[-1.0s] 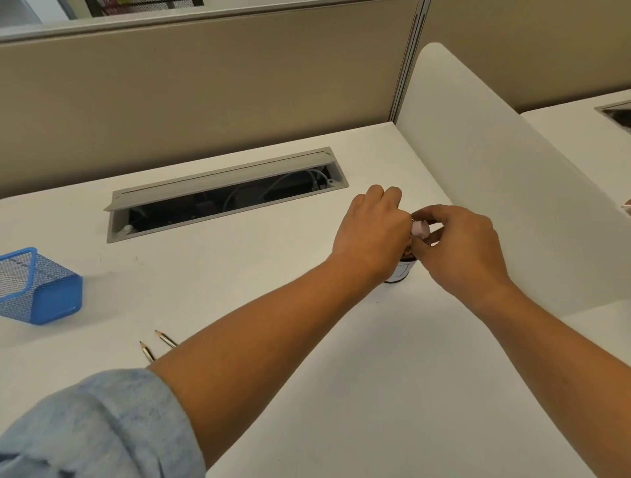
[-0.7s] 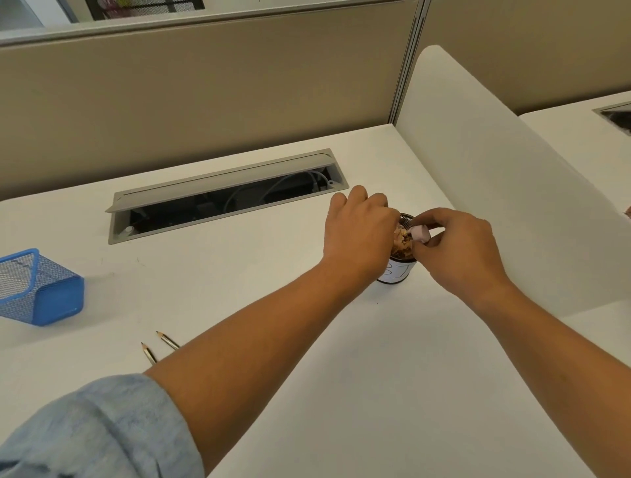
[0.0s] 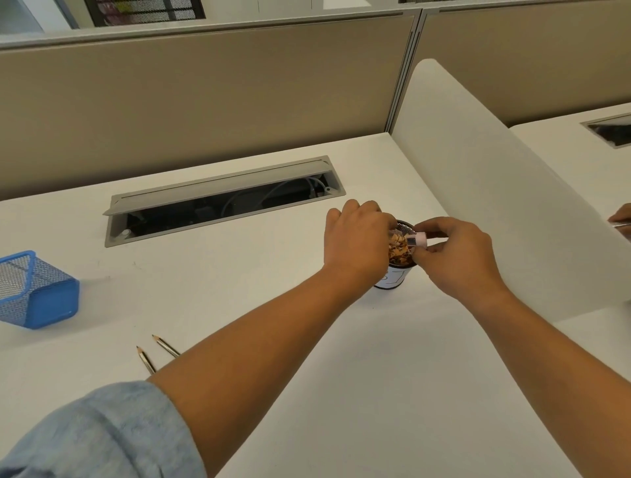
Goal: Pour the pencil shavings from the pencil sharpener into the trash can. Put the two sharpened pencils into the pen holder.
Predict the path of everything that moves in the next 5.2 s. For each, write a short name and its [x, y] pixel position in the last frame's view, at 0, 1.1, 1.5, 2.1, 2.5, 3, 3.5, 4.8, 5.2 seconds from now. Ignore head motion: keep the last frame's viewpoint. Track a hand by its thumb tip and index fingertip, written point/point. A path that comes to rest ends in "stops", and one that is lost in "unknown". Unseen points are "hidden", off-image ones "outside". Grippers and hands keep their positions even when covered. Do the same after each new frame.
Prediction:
pink and clear pencil sharpener: [412, 239] [279, 358] outside outside outside outside outside [174, 464] [164, 476]
black and gold pencil: [168, 347] [168, 347] [168, 347] [168, 347] [168, 347] [168, 347] [168, 347] [172, 385] [175, 382]
left hand: [385, 243]/[394, 221] [287, 376]/[291, 339] outside outside outside outside outside outside/[166, 433] [131, 434]/[128, 422]
right hand: [417, 240]/[413, 232] [293, 369]/[286, 338] outside outside outside outside outside [203, 411]/[200, 406] [203, 391]/[201, 384]

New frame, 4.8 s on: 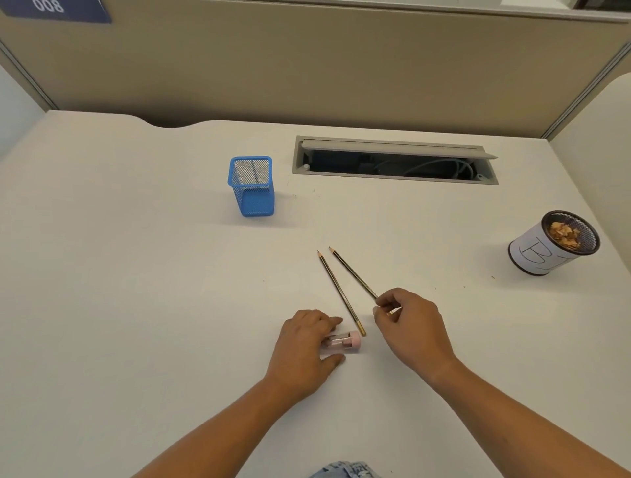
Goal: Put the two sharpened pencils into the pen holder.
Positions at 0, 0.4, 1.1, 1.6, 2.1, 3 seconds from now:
black and gold pencil: [342, 294] [342, 294] [340, 294] [302, 236] [233, 135] [227, 131]
black and gold pencil: [361, 282] [360, 281] [355, 274] [353, 221] [281, 120] [263, 156]
left hand: [346, 354]/[342, 316] [325, 306]/[318, 299] [338, 280]/[326, 286] [309, 231]/[301, 235] [235, 138]/[231, 133] [228, 129]/[222, 125]
right hand: [378, 309]/[376, 305] [379, 295]/[376, 291] [365, 281]/[361, 272] [347, 226]/[348, 220] [277, 125]/[275, 121] [259, 158]/[262, 156]

